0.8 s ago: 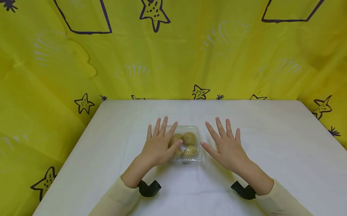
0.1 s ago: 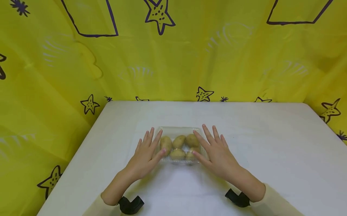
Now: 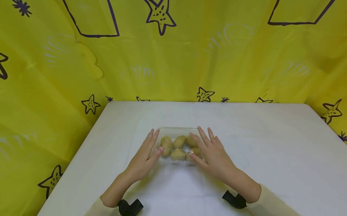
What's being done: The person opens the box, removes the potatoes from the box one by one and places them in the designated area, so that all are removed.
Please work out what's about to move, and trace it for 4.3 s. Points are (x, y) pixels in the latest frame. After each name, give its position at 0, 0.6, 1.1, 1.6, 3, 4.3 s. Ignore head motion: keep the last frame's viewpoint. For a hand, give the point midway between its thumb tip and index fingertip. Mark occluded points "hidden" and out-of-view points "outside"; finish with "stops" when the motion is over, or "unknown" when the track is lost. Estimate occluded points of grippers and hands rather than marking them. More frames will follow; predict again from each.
left hand: (163, 140) (156, 145) (154, 147) (155, 150) (156, 158) (156, 160)
right hand: (193, 145) (178, 151) (171, 153) stops

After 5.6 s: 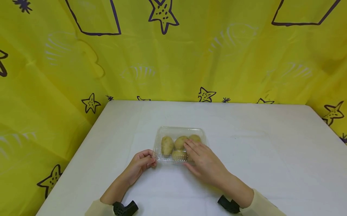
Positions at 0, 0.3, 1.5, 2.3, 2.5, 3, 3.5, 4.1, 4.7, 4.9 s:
clear plastic clamshell box: (181, 145) (181, 145) (181, 145) (180, 145) (180, 145) (181, 144) (181, 142) (181, 139) (182, 137) (181, 135)
right hand: (187, 155) (189, 155) (196, 155) (199, 150) (200, 145) (201, 133) (201, 127) (201, 124) stops

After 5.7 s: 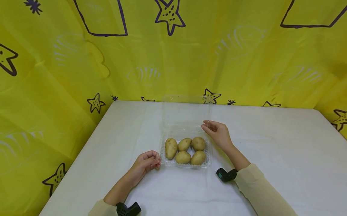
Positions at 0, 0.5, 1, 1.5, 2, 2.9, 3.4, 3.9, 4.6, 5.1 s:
right hand: (206, 125) (206, 126) (206, 126) (206, 129) (206, 130) (212, 128) (209, 130) (202, 136) (199, 145) (199, 146)

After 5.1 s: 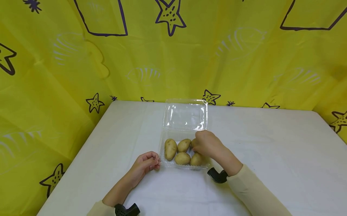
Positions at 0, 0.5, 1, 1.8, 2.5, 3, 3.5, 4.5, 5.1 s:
round potato: (195, 143) (194, 144) (193, 145) (195, 143) (197, 139) (200, 138) (204, 136) (217, 132) (219, 134)
right hand: (199, 147) (197, 149) (196, 151) (194, 146) (195, 138) (199, 137) (203, 135) (216, 132) (218, 133)

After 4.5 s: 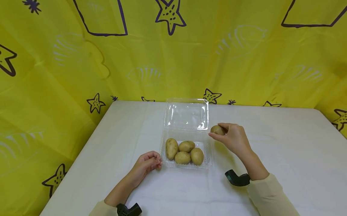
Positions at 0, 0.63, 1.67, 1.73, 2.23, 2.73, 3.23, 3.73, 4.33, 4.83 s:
round potato: (218, 131) (220, 133) (221, 135) (221, 135) (220, 136) (218, 137) stops
right hand: (217, 131) (220, 132) (220, 135) (220, 135) (220, 135) (219, 135) (219, 135) (219, 135) (219, 130) (213, 139)

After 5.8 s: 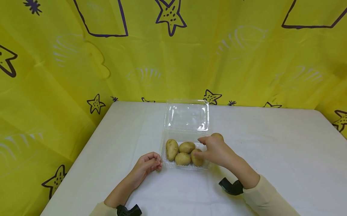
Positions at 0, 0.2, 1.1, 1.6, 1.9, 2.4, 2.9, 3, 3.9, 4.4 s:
oval potato: (197, 157) (197, 157) (197, 157) (196, 156) (196, 156) (195, 155) (195, 152) (195, 152) (203, 141) (209, 138)
right hand: (199, 149) (199, 153) (200, 161) (202, 161) (202, 162) (200, 161) (199, 160) (199, 159) (201, 145) (208, 139)

